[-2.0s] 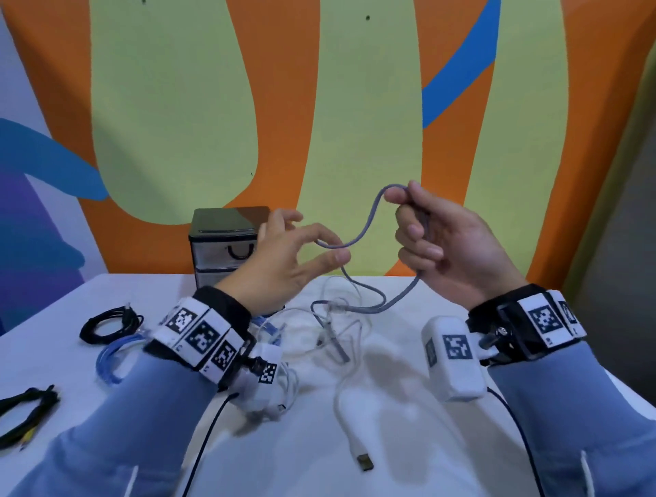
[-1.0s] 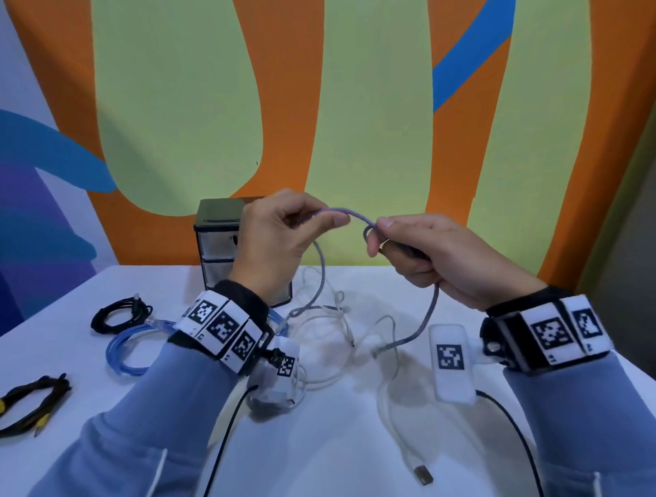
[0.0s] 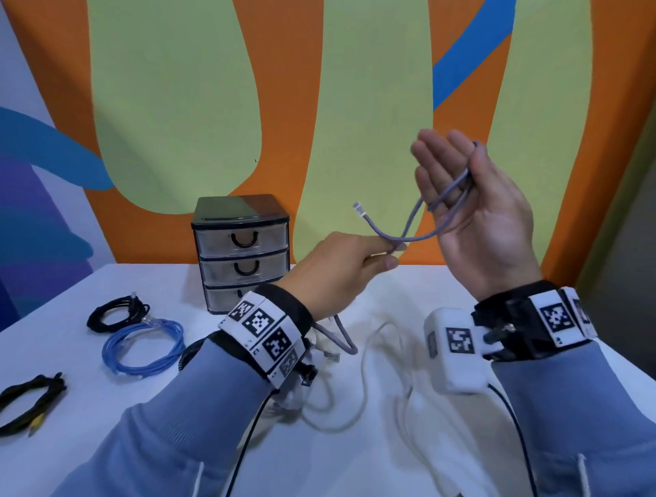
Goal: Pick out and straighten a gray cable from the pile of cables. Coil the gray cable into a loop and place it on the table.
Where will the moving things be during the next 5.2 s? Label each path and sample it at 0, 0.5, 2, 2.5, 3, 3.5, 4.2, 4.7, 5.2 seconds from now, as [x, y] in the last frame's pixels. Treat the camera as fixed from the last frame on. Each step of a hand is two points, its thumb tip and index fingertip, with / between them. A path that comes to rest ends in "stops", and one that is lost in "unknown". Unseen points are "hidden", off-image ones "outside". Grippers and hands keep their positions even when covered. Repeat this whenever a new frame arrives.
gray cable: [420, 223] [388, 243] [399, 197] [436, 204] [414, 240] [374, 252] [355, 260] [363, 263] [371, 259]
left hand: [392, 256]/[399, 252] [365, 242]/[378, 230] [318, 196]/[333, 204] [293, 229]/[310, 234] [366, 278]/[386, 277] [353, 227]/[356, 226] [330, 195]/[327, 196] [356, 205]/[360, 236] [361, 243]/[368, 212]
right hand: [475, 153]/[443, 141] [397, 199]/[388, 203] [435, 219]/[442, 249] [481, 176]/[490, 206] [422, 201]/[408, 193] [368, 222]/[392, 261] [357, 226]/[375, 263] [384, 210]/[408, 250] [383, 208]/[372, 214]

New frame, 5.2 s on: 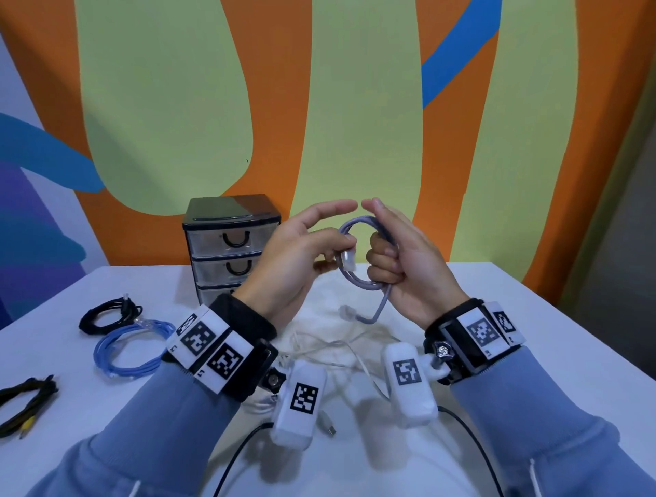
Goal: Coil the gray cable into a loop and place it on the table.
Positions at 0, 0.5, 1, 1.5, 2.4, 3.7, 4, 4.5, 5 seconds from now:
gray cable: [361, 256] [361, 267] [369, 267] [353, 280] [362, 274] [350, 280] [344, 270] [383, 247] [368, 257]
left hand: [351, 240]/[357, 209] [347, 251]/[356, 232] [334, 236]/[318, 240] [346, 244]/[340, 244] [344, 262]/[347, 245] [329, 250]/[324, 244] [329, 232]/[317, 223] [320, 281]/[336, 263] [361, 258]/[342, 265]
right hand: [372, 206]/[362, 212] [365, 227]/[371, 236] [371, 223]/[366, 238] [351, 229]/[336, 251] [354, 233]/[348, 234] [361, 239]/[335, 245] [332, 247]/[326, 245] [397, 206]/[394, 224] [387, 208]/[387, 226]

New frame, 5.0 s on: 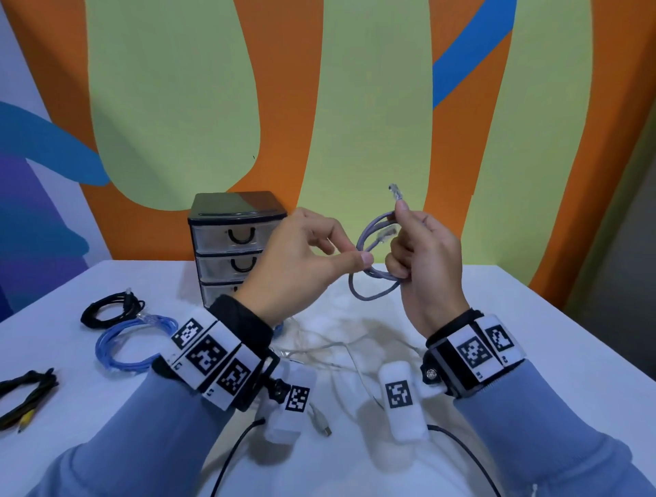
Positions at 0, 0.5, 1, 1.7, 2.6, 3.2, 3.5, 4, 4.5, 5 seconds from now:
gray cable: [377, 256] [366, 267] [358, 267] [360, 266] [354, 271] [358, 262] [362, 272] [352, 280] [336, 268] [329, 258]
left hand: [370, 257]/[350, 263] [356, 259]/[359, 270] [341, 242]/[365, 252] [341, 247]/[346, 252] [338, 238]/[348, 244] [297, 213]/[273, 184] [340, 236]/[336, 234] [354, 277]/[343, 260] [326, 246]/[328, 248] [322, 240]/[330, 228]
right hand: [397, 207]/[397, 226] [368, 221]/[369, 237] [372, 218]/[370, 235] [374, 220]/[370, 237] [364, 225]/[358, 238] [378, 227]/[375, 241] [366, 234]/[365, 250] [352, 243]/[351, 249] [339, 238]/[335, 244] [344, 245]/[342, 236]

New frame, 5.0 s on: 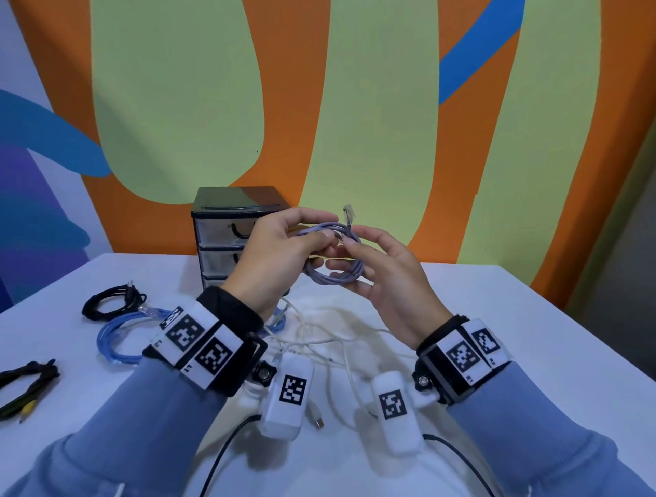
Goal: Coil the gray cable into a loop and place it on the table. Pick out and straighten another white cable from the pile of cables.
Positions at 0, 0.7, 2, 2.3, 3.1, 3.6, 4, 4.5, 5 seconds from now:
white cable: [340, 350] [340, 350] [328, 287] [351, 290] [307, 200] [333, 96] [272, 164] [169, 102] [256, 398]
left hand: [326, 235]/[334, 224] [326, 237]/[330, 226] [163, 257]/[166, 222] [337, 256]/[308, 289] [182, 191]/[174, 190] [192, 199]/[197, 231] [279, 174]/outside [240, 98]/[255, 132] [295, 352]/[258, 396]
right hand: [348, 241]/[346, 232] [356, 240]/[344, 236] [382, 226]/[366, 236] [408, 206]/[388, 211] [461, 257]/[462, 284] [469, 218]/[464, 246] [431, 178]/[428, 222] [418, 264]/[422, 358] [463, 232]/[379, 215]

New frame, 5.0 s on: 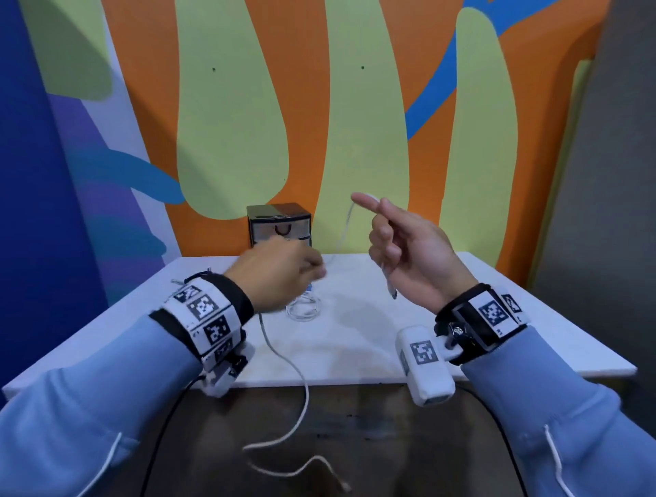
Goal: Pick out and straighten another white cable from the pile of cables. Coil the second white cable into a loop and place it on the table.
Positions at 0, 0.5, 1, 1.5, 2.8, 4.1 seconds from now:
white cable: [313, 268] [327, 236] [336, 236] [348, 248] [353, 244] [359, 244]
left hand: [324, 265]/[310, 282] [343, 229]/[329, 253] [323, 232]/[328, 258] [326, 221]/[324, 243] [340, 223]/[337, 230] [355, 245]/[353, 221]
right hand: [380, 205]/[353, 203] [351, 227]/[331, 230] [352, 216]/[324, 215] [352, 243]/[331, 251] [353, 229]/[342, 241] [368, 225]/[365, 237]

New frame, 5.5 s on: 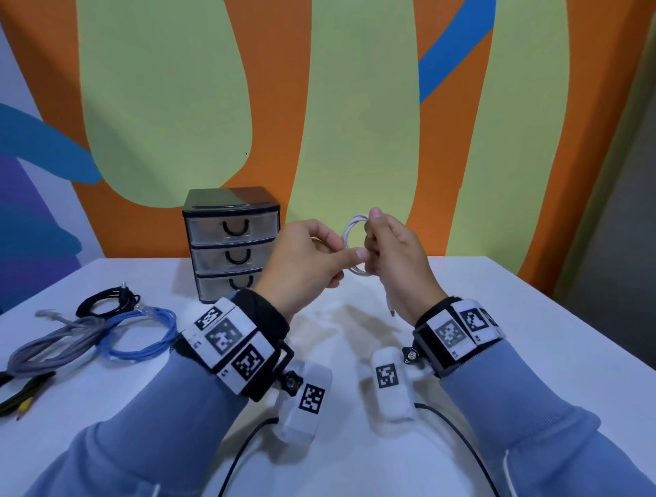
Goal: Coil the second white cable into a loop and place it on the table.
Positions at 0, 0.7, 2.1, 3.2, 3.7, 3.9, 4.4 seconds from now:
white cable: [359, 246] [355, 250] [355, 236] [349, 242] [354, 242] [360, 238] [337, 223]
left hand: [368, 249]/[341, 251] [336, 251]/[335, 267] [360, 240]/[351, 219] [346, 259]/[331, 254] [327, 255]/[332, 271] [326, 255]/[332, 266] [322, 230]/[310, 217]
right hand: [375, 213]/[377, 242] [365, 210]/[373, 245] [383, 209]/[374, 245] [363, 206]/[358, 240] [363, 205]/[372, 243] [382, 201]/[380, 232] [365, 219]/[347, 238]

